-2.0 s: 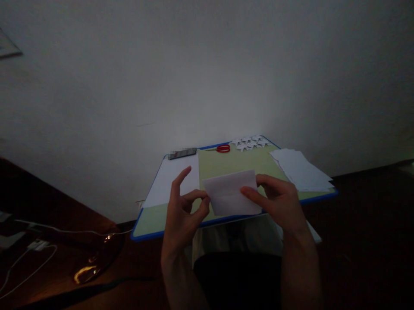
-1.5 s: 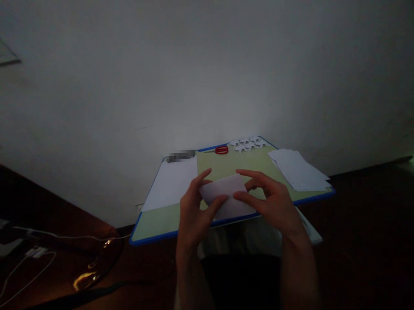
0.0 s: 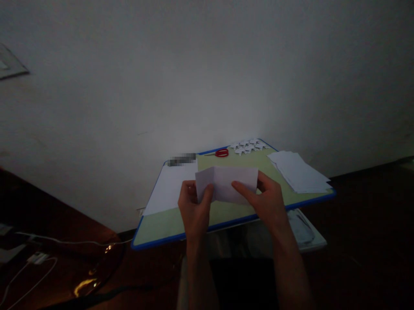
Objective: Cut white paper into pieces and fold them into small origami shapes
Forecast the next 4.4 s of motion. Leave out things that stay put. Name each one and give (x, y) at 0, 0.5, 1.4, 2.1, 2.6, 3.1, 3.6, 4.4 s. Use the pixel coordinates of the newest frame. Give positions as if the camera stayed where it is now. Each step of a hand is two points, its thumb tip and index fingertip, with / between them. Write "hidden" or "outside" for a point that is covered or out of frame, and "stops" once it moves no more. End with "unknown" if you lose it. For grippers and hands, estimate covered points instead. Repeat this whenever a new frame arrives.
folded white paper: (226, 185) (221, 182) (215, 188) (225, 193) (224, 194) (209, 189) (212, 188) (201, 191)
left hand: (212, 184)/(201, 187) (223, 181)/(220, 176) (210, 184)/(211, 174) (216, 185)/(217, 179) (208, 186)/(209, 181) (212, 185)/(208, 180) (215, 182)/(213, 177) (217, 184)/(207, 171)
right hand: (233, 183)/(239, 176) (235, 177)/(231, 161) (222, 194)/(220, 169) (240, 175)/(242, 190) (243, 175)/(243, 179) (220, 191)/(213, 177) (217, 188)/(216, 170) (212, 206)/(205, 177)

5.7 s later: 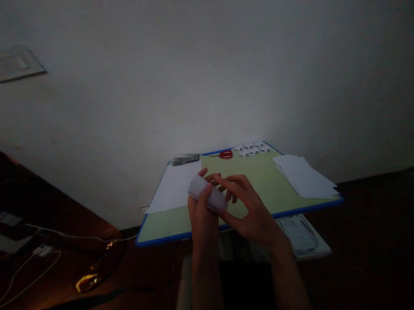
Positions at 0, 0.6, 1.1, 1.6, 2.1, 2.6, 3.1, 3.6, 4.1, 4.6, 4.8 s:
folded white paper: (208, 195) (209, 196) (212, 192) (211, 191) (227, 185) (233, 192) (234, 192) (235, 194) (235, 199) (240, 210) (242, 212)
left hand: (210, 183)/(204, 172) (200, 179)/(199, 172) (194, 181)/(204, 175) (192, 185)/(203, 174) (227, 195)/(222, 174) (224, 196)/(224, 186) (226, 198)/(224, 189) (225, 200)/(226, 189) (217, 207)/(227, 195) (231, 218)/(236, 206) (231, 219)/(234, 208)
right hand: (221, 209)/(215, 178) (220, 207)/(211, 195) (218, 211)/(214, 193) (220, 207)/(212, 191) (238, 196)/(229, 179) (242, 197)/(247, 177) (248, 197)/(248, 189) (248, 198)/(247, 192) (249, 201)/(249, 194) (250, 206)/(253, 199) (250, 208)/(254, 199)

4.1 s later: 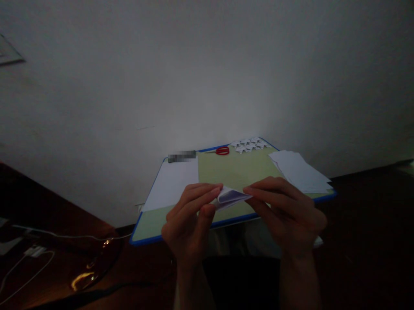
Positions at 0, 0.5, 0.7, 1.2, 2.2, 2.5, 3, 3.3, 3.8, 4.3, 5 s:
folded white paper: (231, 196) (236, 207) (238, 209) (238, 216) (239, 214) (237, 212) (238, 211) (239, 211) (239, 211) (240, 213) (238, 193)
left hand: (212, 205)/(222, 192) (227, 216)/(232, 204) (227, 217)/(229, 206) (228, 219)/(230, 206) (235, 216)/(236, 214) (233, 213)/(233, 214) (237, 214)/(235, 214) (236, 215)/(236, 215) (234, 214)/(235, 213) (237, 211)/(235, 213) (224, 203)/(227, 198)
right hand: (246, 198)/(245, 191) (247, 202)/(250, 196) (247, 204)/(251, 196) (248, 208)/(250, 200) (248, 208)/(251, 199) (246, 208)/(248, 198) (246, 208)/(248, 198) (247, 207)/(249, 197) (247, 206)/(249, 197) (245, 209)/(247, 199) (253, 195)/(256, 190)

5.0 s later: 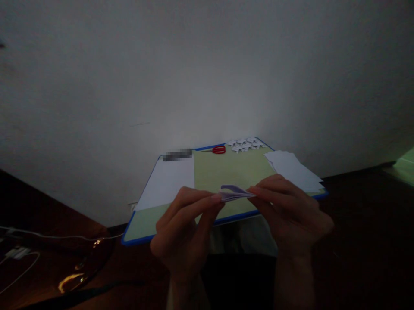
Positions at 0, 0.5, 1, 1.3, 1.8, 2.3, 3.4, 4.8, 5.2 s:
folded white paper: (235, 193) (234, 194) (233, 196) (230, 195) (231, 200) (231, 199) (235, 201) (237, 205) (244, 203)
left hand: (220, 203)/(224, 199) (223, 201)/(219, 194) (223, 201)/(226, 193) (222, 201)/(224, 190) (232, 210)/(230, 201) (230, 208)/(227, 206) (234, 209)/(225, 208) (241, 213)/(236, 205) (239, 207)/(241, 208)
right hand: (249, 196)/(253, 191) (250, 197)/(251, 195) (244, 197)/(244, 192) (243, 195)/(243, 192) (244, 200)/(240, 200) (245, 202)/(243, 202) (249, 205)/(251, 203) (251, 200)/(249, 201) (250, 202)/(251, 192)

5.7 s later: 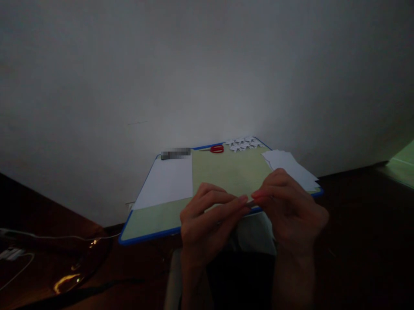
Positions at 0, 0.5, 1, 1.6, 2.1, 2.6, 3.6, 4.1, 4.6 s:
folded white paper: (251, 203) (258, 203) (258, 202) (259, 201) (261, 199) (258, 198) (232, 196) (236, 200) (239, 205)
left hand: (248, 209)/(254, 203) (248, 208)/(257, 203) (248, 207)/(256, 201) (246, 208)/(249, 206) (238, 209)/(243, 205) (234, 205)/(236, 207) (222, 197)/(226, 194) (228, 201)/(236, 193) (227, 203)/(236, 195)
right hand: (253, 194)/(253, 197) (268, 186)/(268, 192) (268, 183)/(267, 189) (275, 179)/(275, 183) (287, 178)/(285, 183) (285, 177)/(282, 182) (254, 198)/(254, 189) (245, 205)/(244, 196) (245, 207)/(245, 205)

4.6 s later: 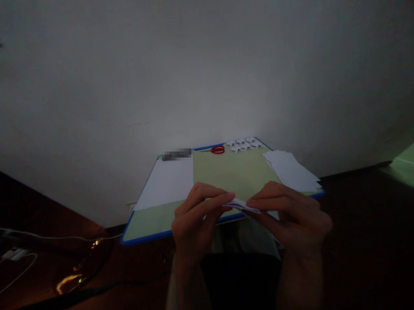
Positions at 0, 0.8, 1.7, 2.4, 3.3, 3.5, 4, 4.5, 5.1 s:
folded white paper: (241, 207) (241, 210) (235, 211) (232, 208) (227, 198) (226, 198) (222, 210) (221, 208) (234, 194)
left hand: (228, 204)/(238, 197) (233, 207)/(240, 203) (225, 204)/(231, 205) (226, 203)/(231, 206) (216, 196)/(218, 197) (216, 197)/(218, 199) (223, 203)/(226, 206) (202, 195)/(203, 196) (208, 195)/(207, 200)
right hand: (247, 209)/(247, 208) (245, 210)/(249, 210) (239, 212)/(242, 201) (238, 207)/(238, 202) (230, 198)/(234, 194) (234, 197)/(235, 196) (228, 206)/(227, 208) (240, 207)/(239, 211) (258, 178)/(255, 181)

